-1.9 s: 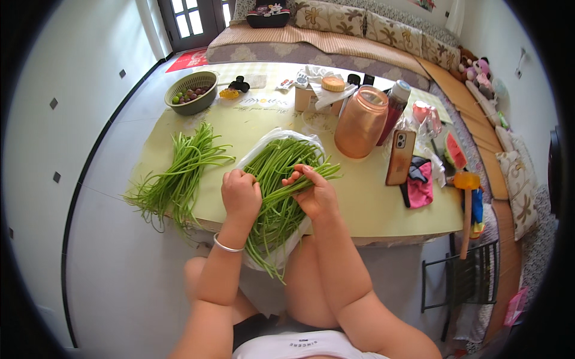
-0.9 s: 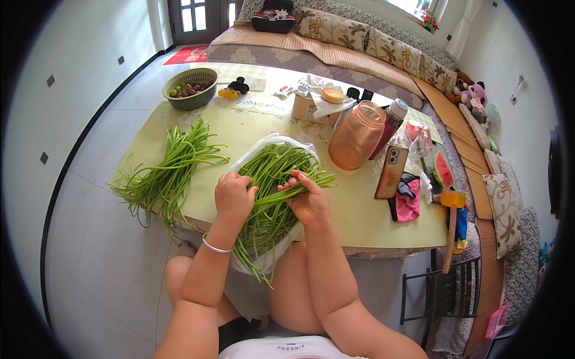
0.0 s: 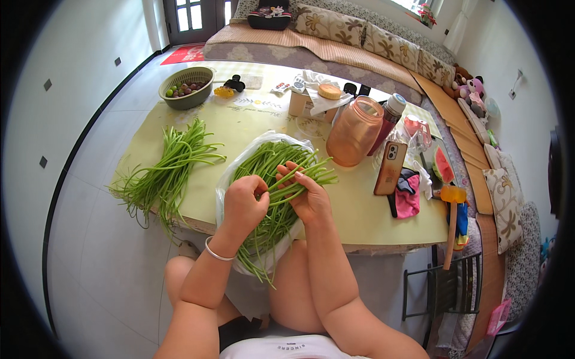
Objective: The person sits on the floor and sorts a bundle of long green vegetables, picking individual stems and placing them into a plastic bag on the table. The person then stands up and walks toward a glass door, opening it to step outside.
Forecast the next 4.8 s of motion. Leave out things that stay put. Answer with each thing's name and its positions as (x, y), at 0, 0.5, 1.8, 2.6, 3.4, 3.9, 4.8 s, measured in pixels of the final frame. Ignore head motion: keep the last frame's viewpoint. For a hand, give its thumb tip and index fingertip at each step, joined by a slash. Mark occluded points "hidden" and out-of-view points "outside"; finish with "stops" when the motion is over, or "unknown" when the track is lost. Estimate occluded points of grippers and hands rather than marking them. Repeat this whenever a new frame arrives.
left hand: (265, 192)/(264, 189) (244, 181)/(240, 178) (267, 187)/(266, 183) (262, 182)/(259, 181) (274, 186)/(271, 181) (260, 185)/(259, 181) (264, 190)/(265, 175)

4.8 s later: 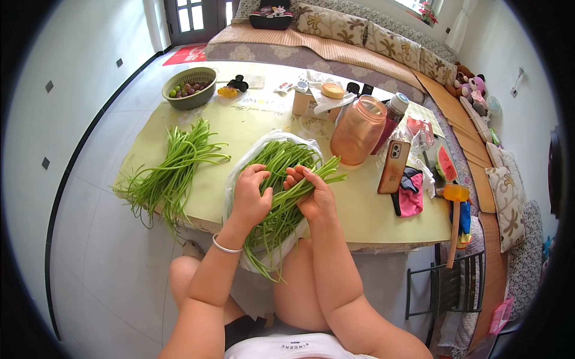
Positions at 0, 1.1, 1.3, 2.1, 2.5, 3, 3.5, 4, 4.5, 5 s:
left hand: (269, 190)/(269, 174) (286, 194)/(291, 180) (284, 188)/(286, 179) (276, 180)/(276, 176) (255, 168)/(257, 155) (253, 178)/(251, 168) (254, 182)/(250, 171) (255, 182)/(251, 176) (264, 184)/(267, 184) (270, 189)/(270, 187)
right hand: (307, 170)/(299, 167) (303, 170)/(295, 164) (301, 171)/(292, 164) (294, 178)/(288, 171) (286, 183)/(286, 171) (296, 172)/(297, 172) unknown

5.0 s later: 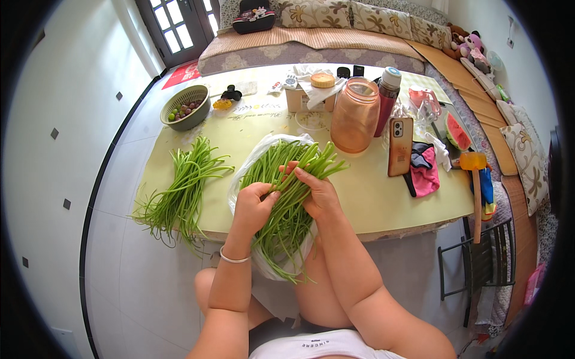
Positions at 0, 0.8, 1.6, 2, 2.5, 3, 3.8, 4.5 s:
bunch of long green stems: (294, 189) (293, 191) (291, 191) (310, 179) (310, 180) (288, 211) (296, 208) (292, 203)
left hand: (274, 192)/(275, 190) (266, 180)/(263, 165) (269, 197)/(255, 173) (275, 216)/(248, 178) (210, 184)/(230, 166) (292, 229)/(300, 222) (251, 195)/(249, 194) (268, 205)/(267, 205)
right hand: (299, 168)/(293, 164) (290, 176)/(288, 170) (298, 170)/(295, 164) (342, 156)/(337, 151) (343, 156)/(337, 150) (301, 184)/(294, 175) (304, 168)/(303, 170) (297, 172)/(294, 171)

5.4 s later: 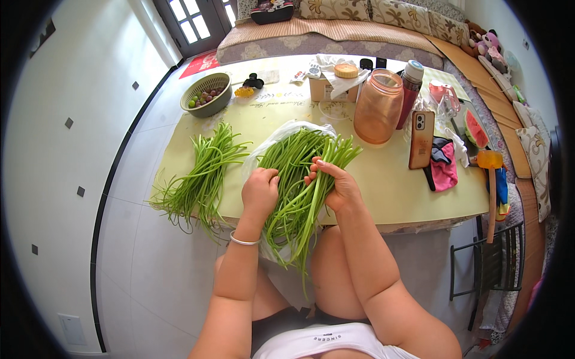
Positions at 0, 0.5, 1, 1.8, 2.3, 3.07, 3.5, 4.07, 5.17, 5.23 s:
left hand: (276, 177)/(276, 172) (279, 179)/(277, 169) (279, 179)/(275, 171) (288, 187)/(287, 184) (301, 189)/(297, 183) (281, 172)/(280, 173) (284, 179)/(277, 172) (275, 175)/(270, 170) (290, 178)/(286, 167) (293, 179)/(289, 169)

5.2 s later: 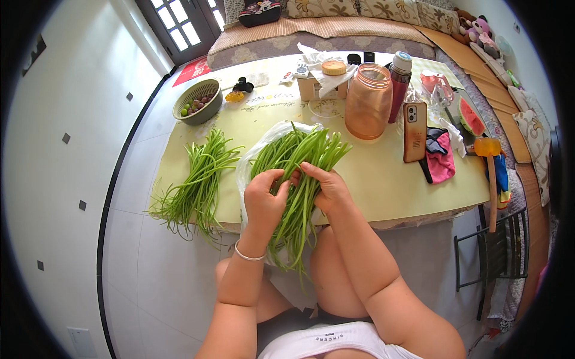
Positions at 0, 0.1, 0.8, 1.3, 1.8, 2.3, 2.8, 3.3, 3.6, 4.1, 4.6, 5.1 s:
left hand: (282, 180)/(278, 170) (285, 181)/(281, 171) (280, 177)/(277, 169) (286, 183)/(284, 173) (294, 190)/(293, 176) (254, 172)/(253, 167) (282, 180)/(289, 178) (289, 192)/(296, 184) (284, 184)/(286, 172) (286, 190)/(293, 169) (287, 190)/(290, 173) (295, 194)/(299, 174)

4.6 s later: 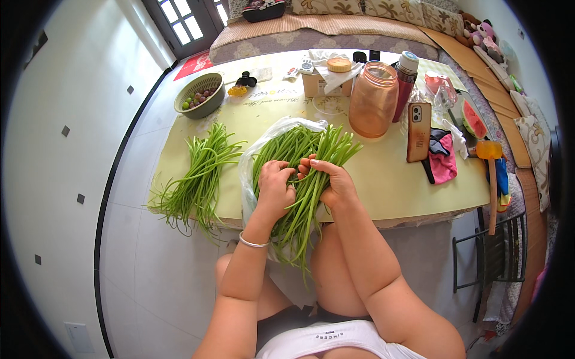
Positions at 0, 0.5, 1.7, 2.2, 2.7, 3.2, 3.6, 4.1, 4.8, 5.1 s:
bunch of long green stems: (312, 188) (311, 187) (312, 186) (314, 187) (311, 187) (312, 187) (308, 185) (302, 184) (146, 142) (170, 161)
left hand: (289, 186)/(292, 170) (297, 191)/(302, 171) (273, 171)/(271, 161) (304, 186)/(302, 174) (287, 180)/(289, 173) (301, 180)/(284, 164) (321, 204)/(288, 153) (311, 194)/(308, 177) (137, 95)/(149, 76) (179, 134)/(173, 124)
right hand: (313, 161)/(310, 156) (309, 162)/(306, 154) (311, 161)/(308, 154) (312, 161)/(308, 149) (313, 163)/(307, 148) (314, 162)/(310, 150) (310, 167)/(306, 153) (301, 164)/(293, 155) (307, 148)/(296, 157) (309, 148)/(294, 157)

